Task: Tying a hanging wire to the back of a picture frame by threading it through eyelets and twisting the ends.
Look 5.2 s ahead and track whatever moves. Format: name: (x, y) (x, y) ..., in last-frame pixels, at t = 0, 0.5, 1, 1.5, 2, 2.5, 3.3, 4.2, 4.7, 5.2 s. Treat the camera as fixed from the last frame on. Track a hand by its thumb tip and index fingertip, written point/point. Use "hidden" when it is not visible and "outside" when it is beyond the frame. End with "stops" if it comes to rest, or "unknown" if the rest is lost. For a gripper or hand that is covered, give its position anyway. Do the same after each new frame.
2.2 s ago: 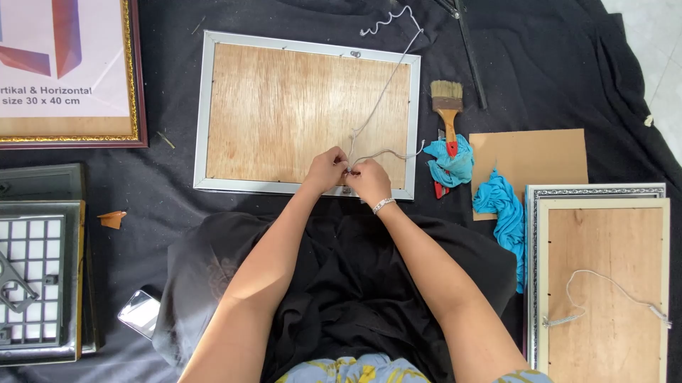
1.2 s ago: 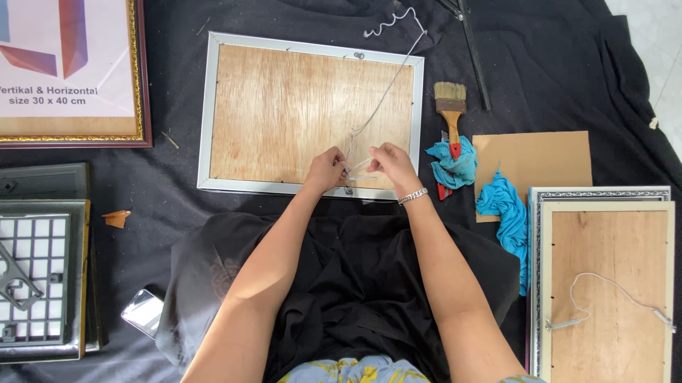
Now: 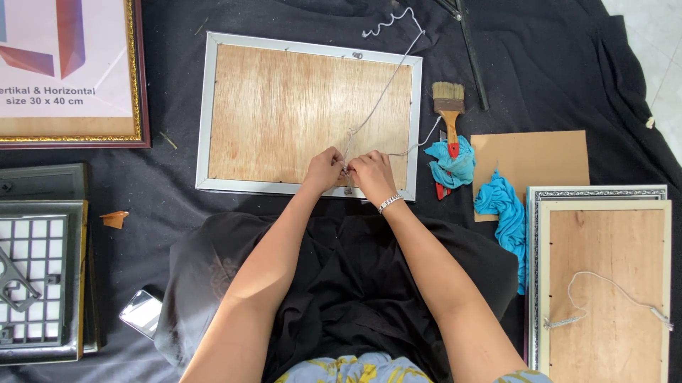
right hand: (351, 171)/(352, 168) (348, 173)/(350, 170) (345, 179)/(344, 176) (349, 177)/(353, 175) (362, 166)/(361, 170) (370, 154)/(371, 159) (351, 172)/(351, 170) (347, 175)/(345, 171) (343, 182)/(347, 176) (350, 171)/(351, 177)

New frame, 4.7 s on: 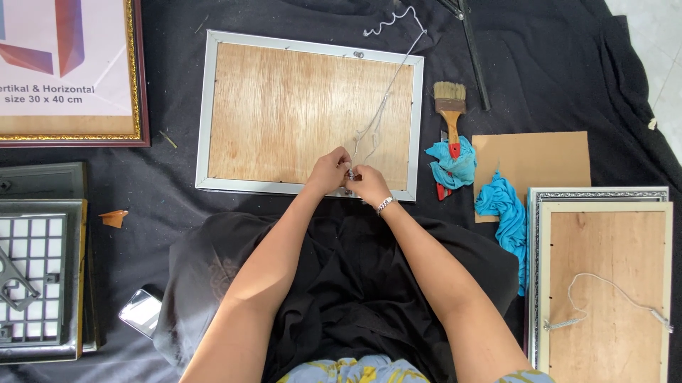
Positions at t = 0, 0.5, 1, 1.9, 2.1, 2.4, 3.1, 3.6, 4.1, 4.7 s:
right hand: (347, 183)/(350, 178) (353, 173)/(354, 179) (398, 134)/(395, 145) (354, 174)/(354, 172) (352, 175)/(352, 171) (352, 173)/(355, 170) (338, 184)/(347, 181) (350, 176)/(354, 177) (355, 159)/(358, 171) (410, 133)/(418, 132)

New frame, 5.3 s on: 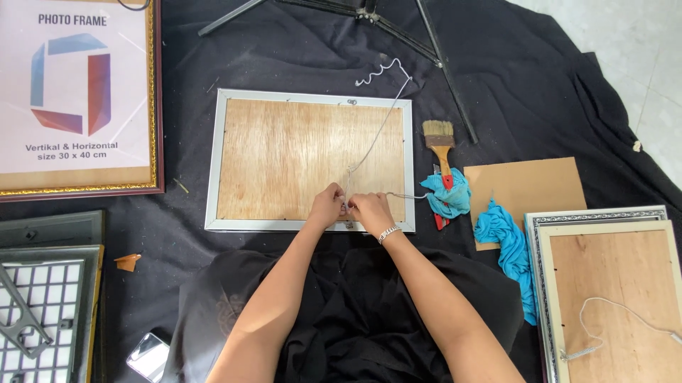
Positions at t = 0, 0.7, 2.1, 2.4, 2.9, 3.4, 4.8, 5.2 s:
right hand: (351, 209)/(352, 208) (350, 212)/(351, 211) (348, 212)/(354, 209) (347, 211)/(348, 209) (343, 216)/(346, 214) (346, 216)/(352, 215) (384, 178)/(386, 168) (353, 207)/(352, 206)

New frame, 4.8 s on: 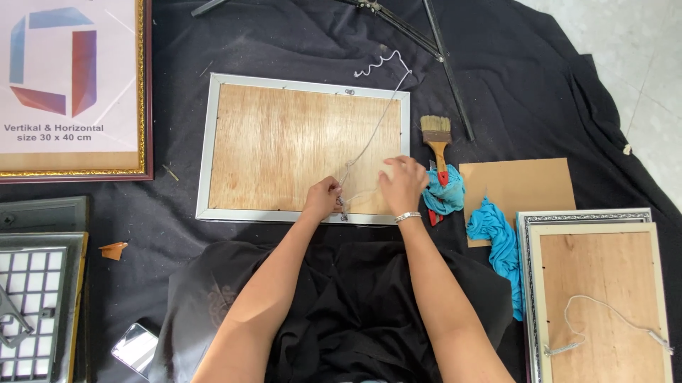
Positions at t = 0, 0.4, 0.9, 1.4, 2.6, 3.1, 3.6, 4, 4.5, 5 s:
right hand: (381, 174)/(384, 164) (349, 202)/(348, 201) (347, 202)/(349, 197) (346, 205)/(346, 203) (348, 206)/(352, 208) (352, 196)/(353, 202) (369, 179)/(372, 186) (370, 179)/(369, 168) (348, 204)/(349, 201) (345, 205)/(347, 203)

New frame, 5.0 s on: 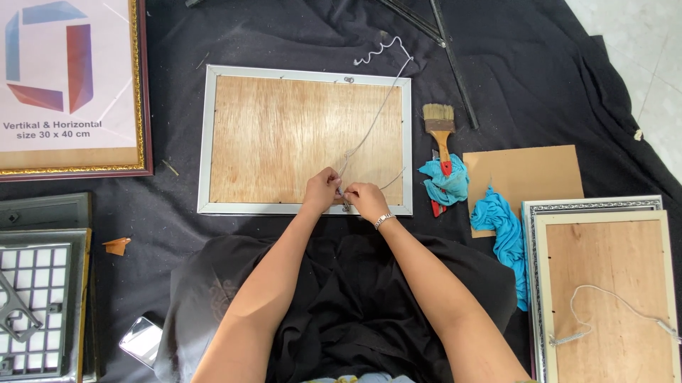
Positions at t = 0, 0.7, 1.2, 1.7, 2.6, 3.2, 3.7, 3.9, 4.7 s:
right hand: (345, 197)/(347, 195) (341, 205)/(347, 201) (348, 192)/(349, 195) (364, 172)/(368, 181) (347, 196)/(349, 195) (346, 199)/(347, 196) (345, 198)/(346, 193) (344, 198)/(345, 194) (341, 209)/(349, 203)

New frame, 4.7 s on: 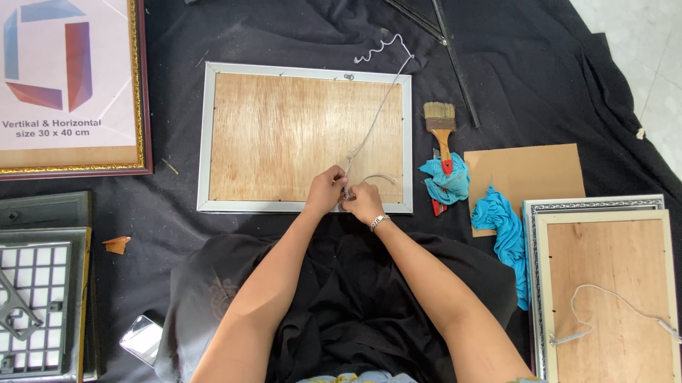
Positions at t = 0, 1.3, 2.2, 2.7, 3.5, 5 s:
left hand: (345, 181)/(344, 182) (339, 177)/(339, 178) (339, 178)/(339, 178) (337, 176)/(338, 176) (327, 169)/(337, 176) (339, 176)/(339, 176)
right hand: (342, 207)/(350, 202) (335, 188)/(350, 199) (373, 171)/(377, 159) (345, 196)/(347, 195) (342, 188)/(341, 185) (342, 190)/(341, 188)

